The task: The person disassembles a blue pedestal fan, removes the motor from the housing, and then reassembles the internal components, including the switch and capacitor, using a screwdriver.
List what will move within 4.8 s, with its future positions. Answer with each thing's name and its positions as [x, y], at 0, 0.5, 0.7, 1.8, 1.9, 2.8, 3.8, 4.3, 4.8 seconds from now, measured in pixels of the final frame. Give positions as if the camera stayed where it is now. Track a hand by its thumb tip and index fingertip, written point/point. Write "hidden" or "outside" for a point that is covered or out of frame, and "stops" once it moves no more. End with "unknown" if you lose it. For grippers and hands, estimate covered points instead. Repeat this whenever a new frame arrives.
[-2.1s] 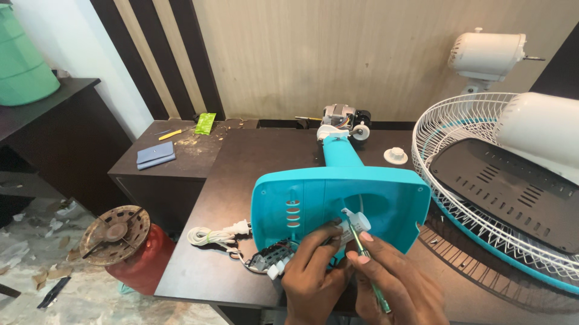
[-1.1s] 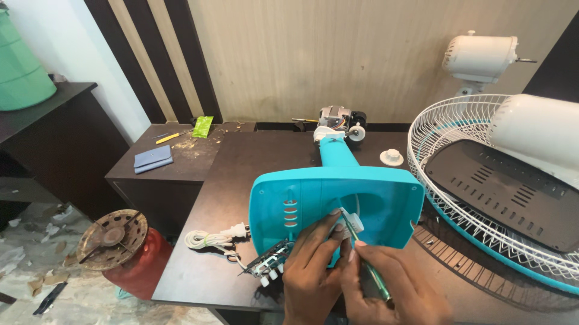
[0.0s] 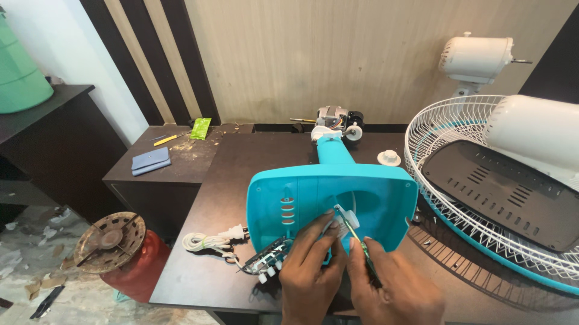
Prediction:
green-handled screwdriver: [362, 247] [352, 230] [351, 228] [354, 234] [360, 238] [355, 231] [351, 226] [352, 224] [351, 219]
left hand: [338, 239]/[335, 228] [325, 243]/[314, 219] [298, 191]/[274, 150] [299, 166]/[300, 171] [301, 168]/[300, 171] [297, 168]/[299, 175] [300, 168]/[298, 175] stops
right hand: [354, 247]/[368, 238] [352, 245]/[357, 232] [352, 246]/[357, 233] [348, 241]/[356, 237] [349, 235]/[360, 240] [349, 235]/[357, 239] [353, 238]/[358, 241] [353, 235]/[360, 234] [360, 242]/[355, 224]

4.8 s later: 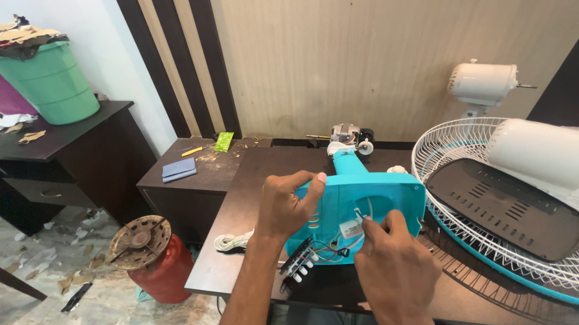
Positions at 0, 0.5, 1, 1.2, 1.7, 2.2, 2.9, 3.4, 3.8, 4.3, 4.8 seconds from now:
green-handled screwdriver: [362, 220] [364, 225] [366, 226] [364, 224] [369, 234] [361, 219] [368, 229] [369, 234] [379, 250] [374, 238] [366, 223]
right hand: [370, 240]/[365, 225] [365, 232]/[378, 235] [365, 235]/[366, 237] [365, 237]/[363, 228] [369, 234]/[373, 224] [366, 239]/[365, 223] [369, 236]/[386, 224] [369, 232]/[364, 219] [385, 242]/[389, 230] [375, 255]/[372, 241] [373, 247]/[372, 227]

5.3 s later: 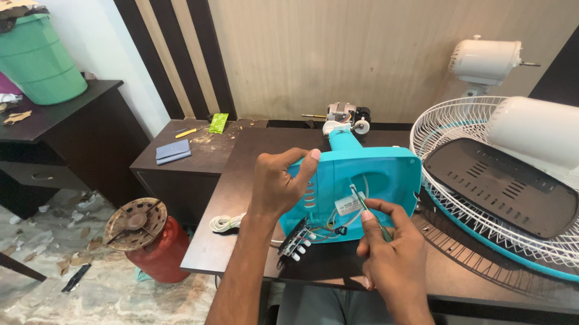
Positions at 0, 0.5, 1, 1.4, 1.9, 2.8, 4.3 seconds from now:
green-handled screwdriver: [375, 219] [360, 200] [360, 202] [363, 207] [370, 226] [334, 253] [338, 226]
push-button switch assembly: [296, 240] [296, 240] [296, 240] [296, 240] [296, 240] [301, 242] [315, 222]
left hand: [318, 152]/[315, 158] [319, 153]/[316, 159] [320, 154]/[317, 160] [321, 155]/[318, 161] [307, 164]/[302, 142] [285, 257]/[280, 251] [312, 230]/[309, 205]
right hand: [362, 214]/[364, 205] [361, 216]/[371, 214] [361, 210]/[367, 214] [364, 217]/[368, 210] [366, 236]/[376, 210] [327, 257]/[325, 237] [313, 241]/[325, 219]

